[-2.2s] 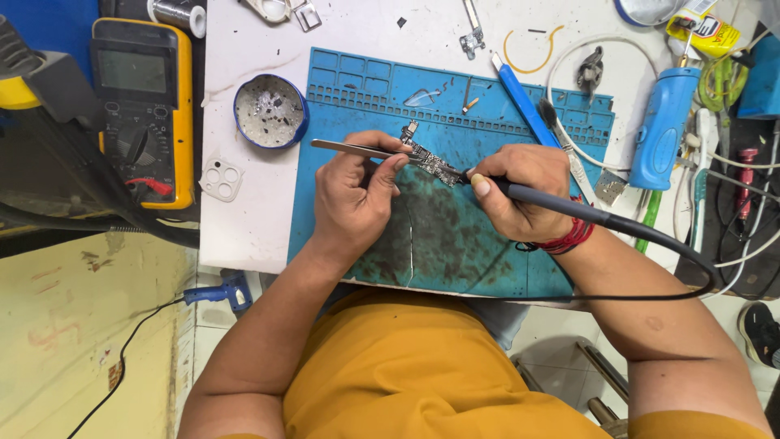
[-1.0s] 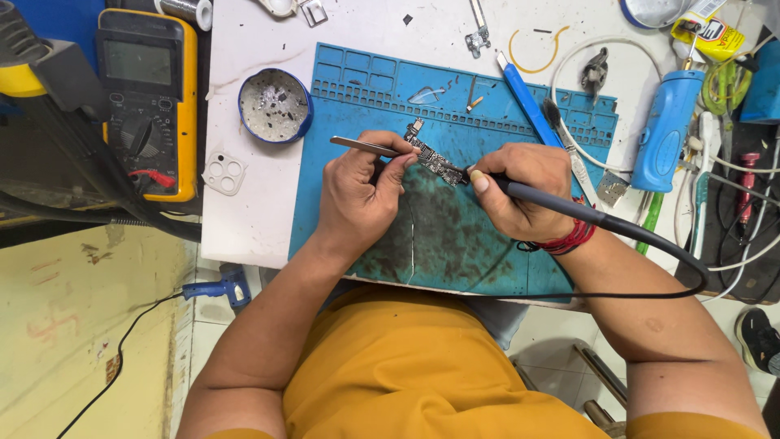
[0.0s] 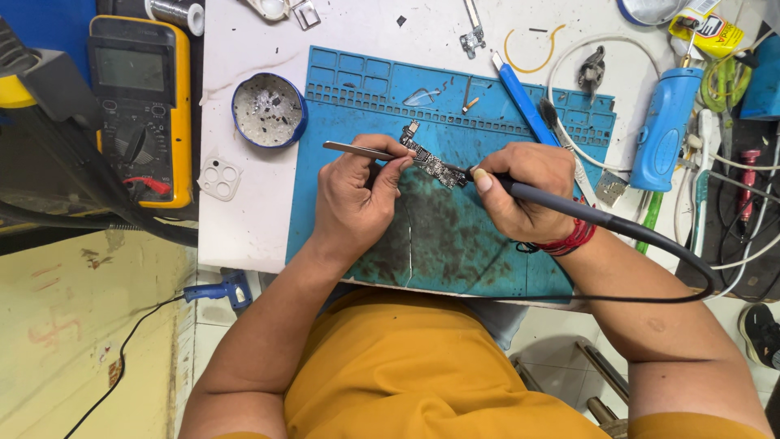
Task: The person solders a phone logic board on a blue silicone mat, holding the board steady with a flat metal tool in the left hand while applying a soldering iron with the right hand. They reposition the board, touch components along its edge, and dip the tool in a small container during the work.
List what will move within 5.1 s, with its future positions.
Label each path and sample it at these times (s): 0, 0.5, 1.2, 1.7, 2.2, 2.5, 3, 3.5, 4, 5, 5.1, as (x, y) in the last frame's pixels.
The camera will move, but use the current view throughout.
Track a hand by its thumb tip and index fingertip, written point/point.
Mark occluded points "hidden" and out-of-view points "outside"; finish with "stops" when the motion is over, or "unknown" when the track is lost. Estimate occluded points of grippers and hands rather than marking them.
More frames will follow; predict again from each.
phone logic board: (431, 163) (431, 164) (430, 165) (428, 162) (420, 146) (421, 142) (426, 142) (429, 146) stops
flat metal tweezers: (368, 152) (368, 152) (368, 152) (346, 152) (349, 183) (353, 137) (371, 127) (383, 88) (393, 83) stops
gray corded soldering iron: (541, 198) (538, 198) (535, 201) (521, 196) (463, 197) (474, 195) (491, 197) (549, 171) (536, 173) stops
left hand: (405, 158)/(402, 153) (406, 157)/(402, 152) (405, 157)/(402, 152) (384, 156)/(375, 146) (382, 183)/(372, 170) (388, 145)/(380, 136) (403, 137)/(397, 135) (413, 112)/(408, 103) (422, 112)/(417, 105) stops
right hand: (479, 171)/(487, 177) (476, 172)/(484, 178) (473, 178)/(481, 181) (471, 166)/(471, 156) (441, 190)/(443, 161) (445, 182)/(451, 157) (455, 179)/(462, 150) (488, 160)/(488, 152) (471, 166)/(474, 156) stops

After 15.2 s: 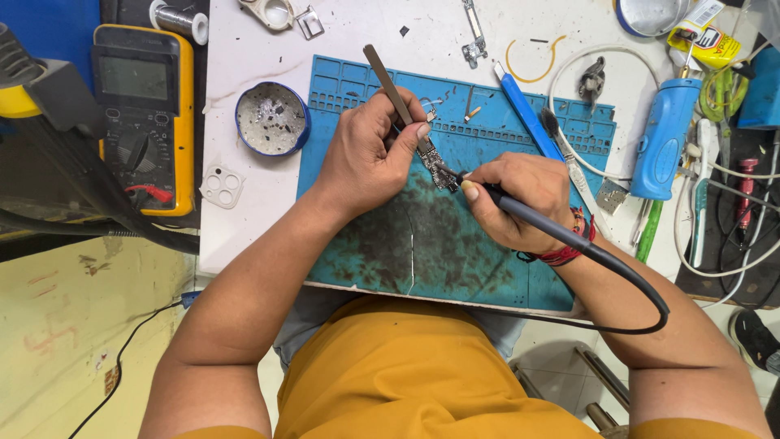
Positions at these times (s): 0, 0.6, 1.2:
gray corded soldering iron: (519, 210) (519, 209) (531, 191)
right hand: (467, 184)/(475, 181) (465, 185)/(475, 183) (481, 166)/(501, 150)

